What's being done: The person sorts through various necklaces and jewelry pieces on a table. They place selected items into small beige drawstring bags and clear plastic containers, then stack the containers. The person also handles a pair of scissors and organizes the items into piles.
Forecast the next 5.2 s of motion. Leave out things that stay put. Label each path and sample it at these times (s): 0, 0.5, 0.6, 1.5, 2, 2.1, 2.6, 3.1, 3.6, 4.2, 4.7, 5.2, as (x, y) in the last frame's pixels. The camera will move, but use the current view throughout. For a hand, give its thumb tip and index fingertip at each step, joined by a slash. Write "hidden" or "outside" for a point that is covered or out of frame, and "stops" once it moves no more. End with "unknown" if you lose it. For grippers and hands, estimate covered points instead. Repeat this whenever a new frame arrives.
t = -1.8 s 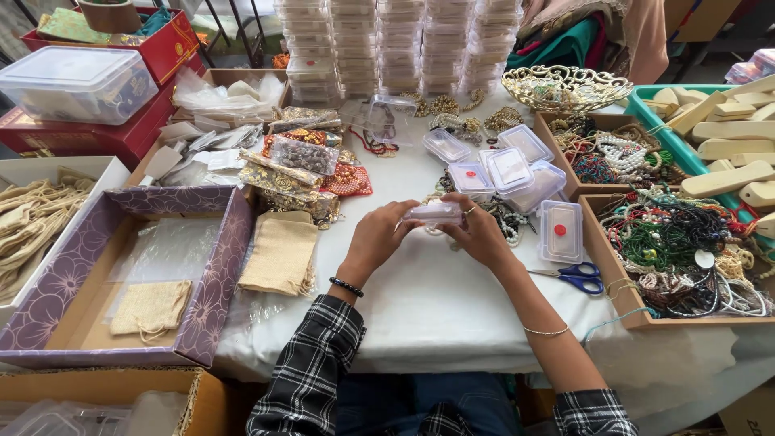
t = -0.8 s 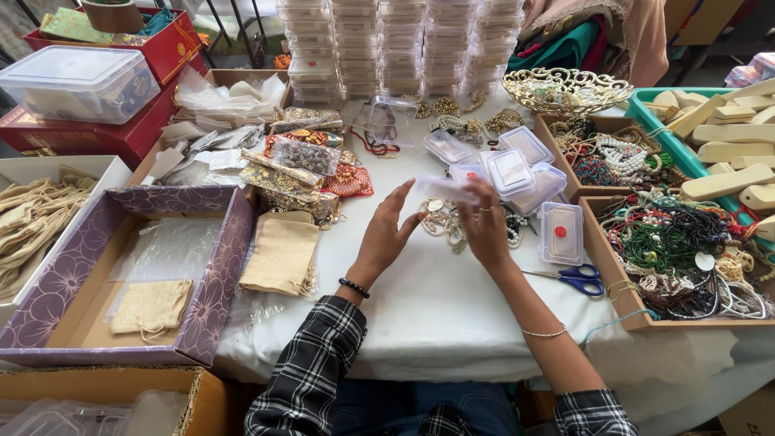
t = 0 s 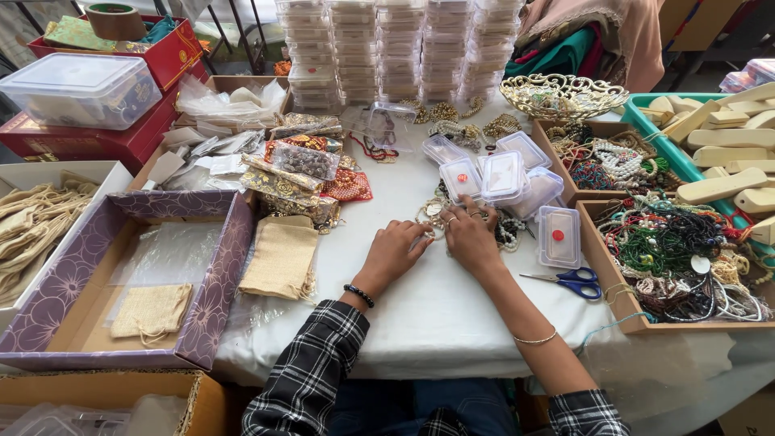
beaded necklace: (434, 218) (435, 228) (435, 233) (433, 204) (424, 191) (428, 203) (440, 240) (431, 223) (439, 229) (401, 222) (434, 234) (428, 224)
left hand: (430, 243)/(431, 232) (437, 244)/(430, 212) (440, 247)/(441, 221) (390, 199)/(386, 197) (357, 189)/(373, 180) (356, 187)/(376, 172) (432, 233)/(446, 246) (396, 203)/(412, 214) (425, 224)/(434, 239) (358, 186)/(371, 174) (427, 226)/(443, 238) (424, 213)/(441, 214)
right hand: (446, 226)/(444, 214) (439, 232)/(432, 223) (436, 233)/(432, 227) (505, 189)/(501, 186) (485, 198)/(484, 187) (468, 208)/(462, 200) (458, 224)/(450, 213) (445, 221)/(440, 216) (453, 217)/(445, 223) (432, 233)/(430, 240) (428, 246)/(424, 226) (443, 222)/(421, 239)

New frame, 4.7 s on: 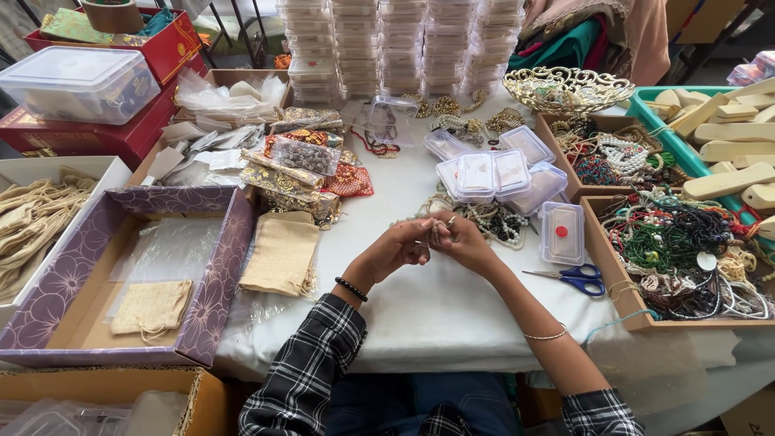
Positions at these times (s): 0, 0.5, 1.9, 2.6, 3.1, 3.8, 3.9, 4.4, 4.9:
beaded necklace: (434, 230) (427, 220) (445, 229) (411, 225) (429, 242) (447, 236) stops
beige drawstring pouch: (280, 253) (280, 253) (280, 253) (280, 253) (280, 253) (280, 253) (280, 253) (267, 257) (362, 241)
left hand: (427, 222)/(443, 234) (423, 209)/(441, 210) (418, 215)/(452, 244) (402, 208)/(418, 211) (416, 209)/(433, 214) (321, 226)/(303, 185) (317, 225)/(291, 190) (314, 215)/(290, 189) (423, 247)/(426, 215)
right hand: (427, 242)/(423, 222) (443, 218)/(421, 235) (462, 208)/(450, 215) (458, 206)/(433, 193) (445, 215)/(418, 229) (444, 216)/(429, 220) (444, 216)/(430, 219) (444, 216)/(431, 217) (453, 217)/(437, 212)

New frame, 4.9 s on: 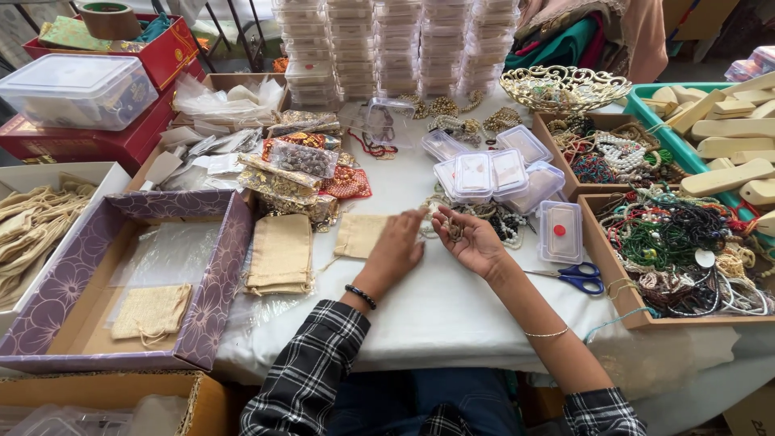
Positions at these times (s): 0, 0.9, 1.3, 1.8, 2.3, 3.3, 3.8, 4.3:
beaded necklace: (454, 233) (453, 225) (448, 229) (447, 228) (451, 228) (444, 229) (440, 234) (431, 238)
beige drawstring pouch: (364, 236) (412, 235) (420, 235) (436, 240) (427, 212) (330, 227) (357, 238) (355, 238)
left hand: (426, 243)/(428, 211) (380, 217)/(366, 207) (393, 225)/(381, 214) (408, 234)/(404, 219) (391, 205)/(393, 198) (391, 236)/(376, 220) (406, 225)/(406, 220) (410, 225)/(410, 222)
right hand: (455, 213)/(440, 209) (458, 209)/(440, 208) (451, 211)/(435, 210) (445, 211)/(435, 207) (450, 207)/(438, 204) (459, 202)/(426, 213) (457, 201)/(418, 219) (465, 191)/(420, 220)

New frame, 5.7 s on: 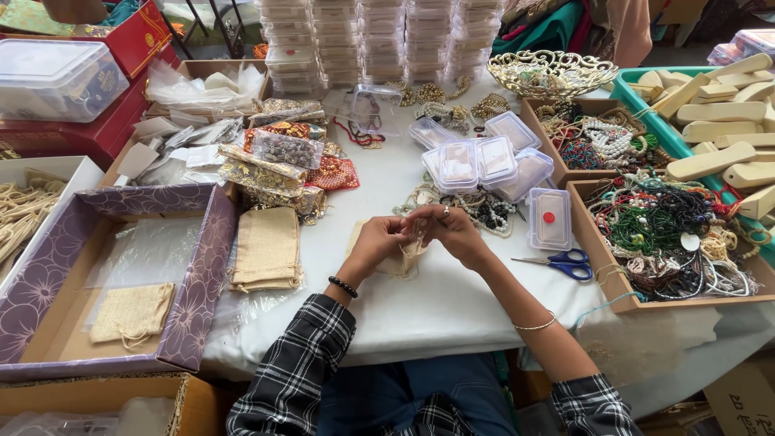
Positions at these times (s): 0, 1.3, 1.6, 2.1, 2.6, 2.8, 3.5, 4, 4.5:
beige drawstring pouch: (390, 252) (398, 260) (394, 261) (397, 259) (399, 260) (398, 256) (436, 225) (421, 223) (424, 238)
left hand: (410, 236)/(414, 232) (411, 237)/(415, 233) (408, 235)/(410, 231) (405, 234)/(409, 226) (409, 229)/(413, 227) (411, 226)/(415, 219) (427, 238)/(432, 225) (409, 207)/(419, 208) (414, 214)/(422, 213)
right hand: (421, 224)/(409, 220) (419, 231)/(409, 229) (410, 247)/(406, 237) (432, 240)/(411, 235) (417, 243)/(412, 238) (421, 233)/(415, 221) (439, 210)/(452, 196) (445, 196)/(442, 186) (432, 215)/(432, 197)

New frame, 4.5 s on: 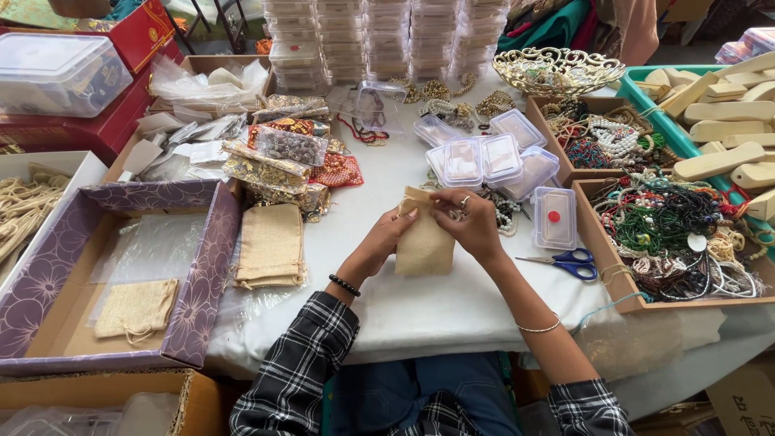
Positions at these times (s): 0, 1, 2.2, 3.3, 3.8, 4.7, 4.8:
left hand: (415, 212)/(424, 211) (399, 201)/(406, 196) (413, 217)/(418, 217) (421, 228)/(430, 226) (400, 201)/(420, 212) (388, 189)/(416, 203) (388, 188)/(415, 203)
right hand: (433, 213)/(433, 194) (451, 196)/(452, 188) (433, 215)/(432, 203) (444, 204)/(440, 194) (431, 226)/(424, 222) (437, 213)/(430, 201) (439, 215)/(431, 204)

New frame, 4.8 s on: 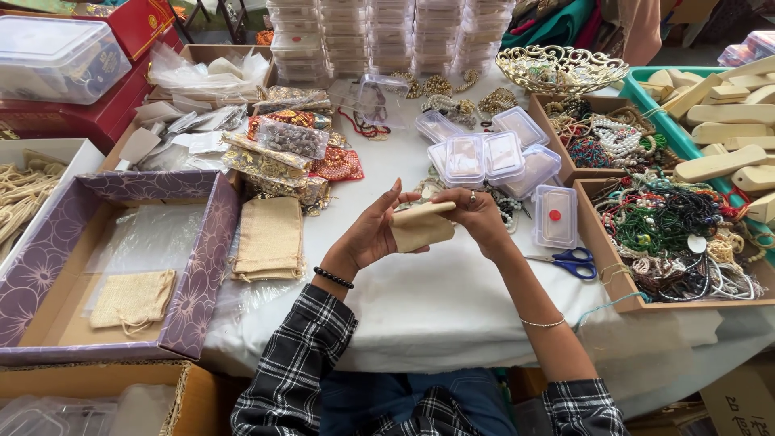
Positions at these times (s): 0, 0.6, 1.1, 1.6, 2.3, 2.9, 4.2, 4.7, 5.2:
beige drawstring pouch: (423, 226) (419, 214) (412, 222) (413, 224) (451, 184) (443, 185) (437, 226) (446, 235) (443, 234)
clear plastic container with hinged lid: (383, 98) (383, 98) (383, 98) (383, 98) (380, 155) (440, 237) (445, 239) (446, 235) (441, 232)
left hand: (394, 181)/(420, 197) (419, 225)/(419, 196) (390, 157)/(394, 139) (374, 151)/(373, 135) (373, 196)/(385, 186) (422, 239)/(433, 222) (390, 237)/(420, 226) (423, 245)/(422, 228) (419, 231)/(414, 206)
right hand: (444, 210)/(435, 199) (437, 209)/(429, 195) (422, 212)/(421, 205) (423, 216)/(422, 208) (459, 192)/(462, 177) (469, 174)/(462, 168) (455, 227)/(464, 222) (467, 208)/(463, 211) (460, 219)/(459, 208)

